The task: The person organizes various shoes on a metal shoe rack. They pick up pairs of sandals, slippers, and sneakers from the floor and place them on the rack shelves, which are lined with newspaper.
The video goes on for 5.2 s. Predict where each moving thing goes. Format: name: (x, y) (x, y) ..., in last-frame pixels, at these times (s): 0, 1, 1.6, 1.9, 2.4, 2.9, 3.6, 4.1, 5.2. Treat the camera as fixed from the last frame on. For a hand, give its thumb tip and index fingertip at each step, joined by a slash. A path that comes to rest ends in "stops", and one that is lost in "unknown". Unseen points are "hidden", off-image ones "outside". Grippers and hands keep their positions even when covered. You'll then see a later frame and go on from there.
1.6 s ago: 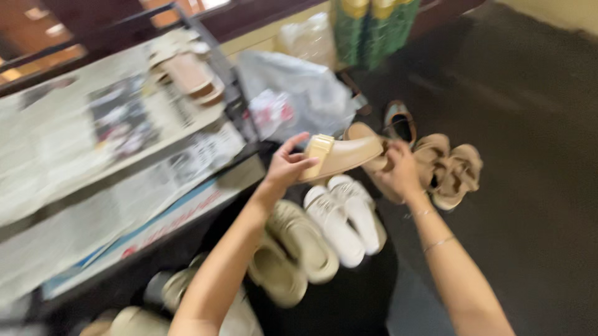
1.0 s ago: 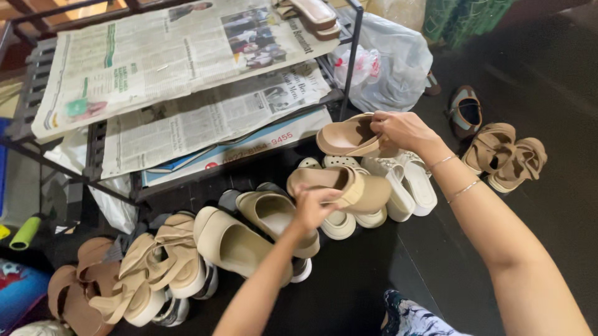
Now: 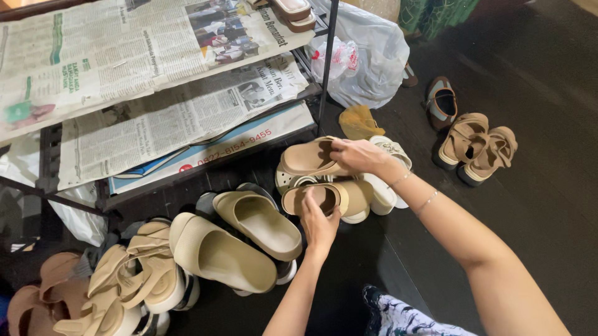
tan clog with buckle strap: (329, 200) (336, 202) (340, 173) (273, 152) (183, 178) (206, 221) (249, 214) (214, 194) (182, 172)
tan clog with buckle strap: (316, 157) (308, 169) (286, 162) (220, 164) (139, 210) (157, 243) (182, 238) (151, 228) (130, 192)
left hand: (337, 208)/(312, 186) (343, 192)/(330, 167) (309, 145)/(322, 141) (237, 132)/(248, 135) (135, 186)/(159, 166) (167, 207)/(187, 203) (195, 226)/(184, 225) (158, 220)/(147, 218) (154, 164)/(136, 163)
right hand: (342, 164)/(339, 159) (334, 172)/(328, 164) (356, 108)/(364, 95) (278, 192)/(298, 166) (192, 186)/(202, 182) (209, 203)/(216, 203) (246, 195)/(257, 188) (217, 175)/(226, 171) (177, 149)/(183, 142)

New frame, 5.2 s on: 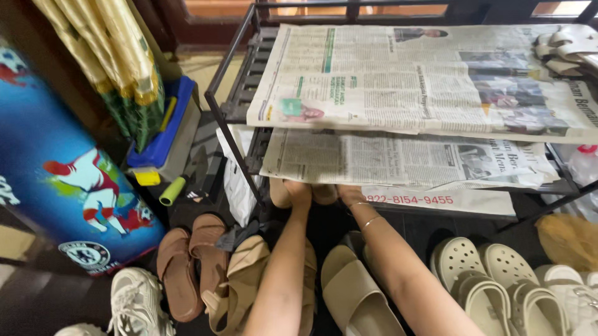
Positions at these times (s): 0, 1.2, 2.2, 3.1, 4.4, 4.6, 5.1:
cream perforated Crocs clog: (470, 289) (470, 289) (470, 289) (456, 291) (477, 291) (481, 275) (416, 237)
cream perforated Crocs clog: (525, 294) (525, 294) (525, 294) (523, 315) (557, 324) (580, 314) (503, 273)
left hand: (313, 177)/(299, 169) (290, 201)/(284, 193) (324, 205)/(295, 190) (511, 333)/(492, 309) (528, 316)/(511, 298) (530, 303)/(514, 286) (455, 259)/(446, 244)
right hand: (333, 170)/(338, 164) (317, 204)/(308, 194) (348, 229)/(343, 199) outside/(520, 331) (529, 319)/(538, 312) (546, 312)/(555, 302) (475, 271)/(484, 265)

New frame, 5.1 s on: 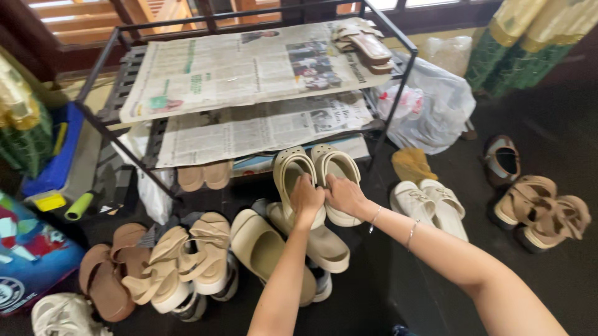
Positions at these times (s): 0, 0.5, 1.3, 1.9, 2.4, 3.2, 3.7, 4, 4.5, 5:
cream perforated Crocs clog: (296, 183) (263, 186) (232, 199) (186, 162) (179, 149) (173, 140) (168, 139) stops
cream perforated Crocs clog: (337, 182) (304, 181) (284, 190) (235, 153) (226, 142) (218, 133) (215, 138) (214, 138) (206, 135) (208, 133)
left hand: (317, 187)/(312, 179) (283, 186)/(275, 176) (259, 200)/(249, 192) (214, 167)/(205, 155) (200, 150)/(192, 137) (186, 131)/(178, 122) (194, 148)/(171, 140) (191, 151)/(171, 143) (189, 152)/(166, 143) (188, 151)/(165, 144)
right hand: (326, 189)/(332, 184) (287, 188)/(293, 181) (267, 199)/(278, 192) (220, 169)/(228, 161) (206, 150)/(211, 143) (197, 143)/(206, 134) (212, 171)/(216, 151) (222, 168)/(210, 148) (212, 161)/(199, 140) (207, 152)/(198, 134)

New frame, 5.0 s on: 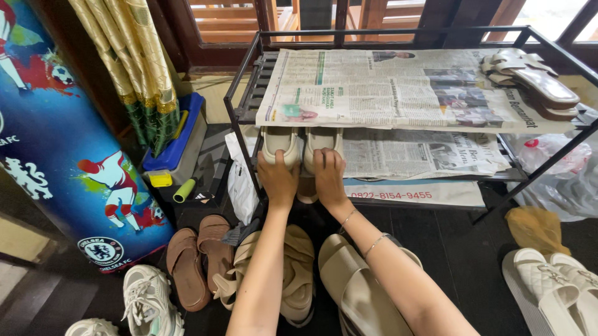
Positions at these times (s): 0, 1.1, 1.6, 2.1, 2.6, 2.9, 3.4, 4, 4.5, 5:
cream perforated Crocs clog: (280, 147) (280, 146) (281, 146) (279, 148) (279, 148) (278, 150) (270, 148) (264, 157) (325, 196) (461, 255)
cream perforated Crocs clog: (323, 148) (323, 147) (324, 148) (323, 152) (323, 152) (324, 153) (317, 151) (315, 164) (380, 228) (521, 284)
left hand: (297, 162)/(280, 150) (292, 164)/(280, 146) (292, 166)/(282, 146) (292, 165)/(275, 144) (349, 178)/(337, 158) (333, 163)/(309, 142) (307, 136)/(289, 132) (303, 149)/(290, 145) (367, 221)/(358, 211) (509, 275)/(494, 271)
right hand: (317, 167)/(316, 147) (320, 174)/(313, 150) (315, 171)/(311, 147) (338, 186)/(325, 158) (401, 209)/(393, 179) (433, 215)/(426, 187) (427, 201)/(424, 189) (440, 205)/(437, 193) (478, 234)/(471, 216) (582, 249)/(578, 234)

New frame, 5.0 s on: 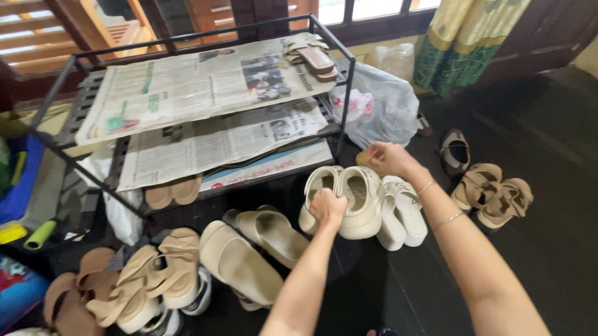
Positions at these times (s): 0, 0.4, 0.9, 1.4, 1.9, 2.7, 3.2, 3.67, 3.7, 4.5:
cream perforated Crocs clog: (320, 196) (317, 218) (319, 227) stops
cream perforated Crocs clog: (360, 201) (351, 213) (352, 222) stops
black-and-white newspaper sheet: (224, 143) (224, 143) (224, 143) (227, 140) (223, 143) (228, 176) (226, 204) (232, 232) (232, 235) (224, 187)
left hand: (339, 196)/(332, 198) (341, 216)/(331, 221) (309, 187)/(299, 193) (162, 183)/(164, 190) (161, 186)/(157, 189) (150, 228)/(147, 229) (141, 266)/(138, 264) (139, 279)/(135, 279) (139, 279)/(134, 280) (113, 185)/(119, 189)
right hand: (372, 161)/(370, 152) (352, 167)/(352, 161) (321, 149)/(320, 150) (306, 136)/(308, 142) (307, 139)/(310, 143) (332, 173)/(337, 174) (351, 191)/(353, 192) (362, 199)/(364, 199) (363, 198)/(365, 198) (338, 129)/(338, 132)

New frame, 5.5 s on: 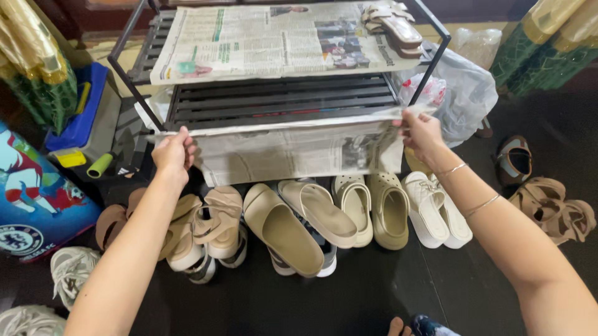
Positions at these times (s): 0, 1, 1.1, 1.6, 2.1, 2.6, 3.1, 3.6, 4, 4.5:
black-and-white newspaper sheet: (294, 149) (294, 153) (294, 157) (297, 162) (294, 153) (289, 135) (286, 132) (288, 132) (299, 134) (296, 130)
left hand: (184, 129)/(184, 138) (183, 130)/(182, 135) (181, 130)/(179, 136) (179, 139)/(178, 147) (178, 122)/(179, 131) (210, 121)/(213, 119) (231, 173)/(229, 175) (232, 170)/(232, 171) (222, 168)/(223, 168) (215, 162)/(214, 158)
right hand: (404, 111)/(403, 117) (401, 117)/(400, 121) (405, 120)/(403, 123) (415, 122)/(413, 125) (407, 110)/(404, 112) (385, 99)/(374, 99) (384, 87)/(380, 84) (381, 73)/(374, 74) (369, 137)/(365, 150) (404, 163)/(399, 167)

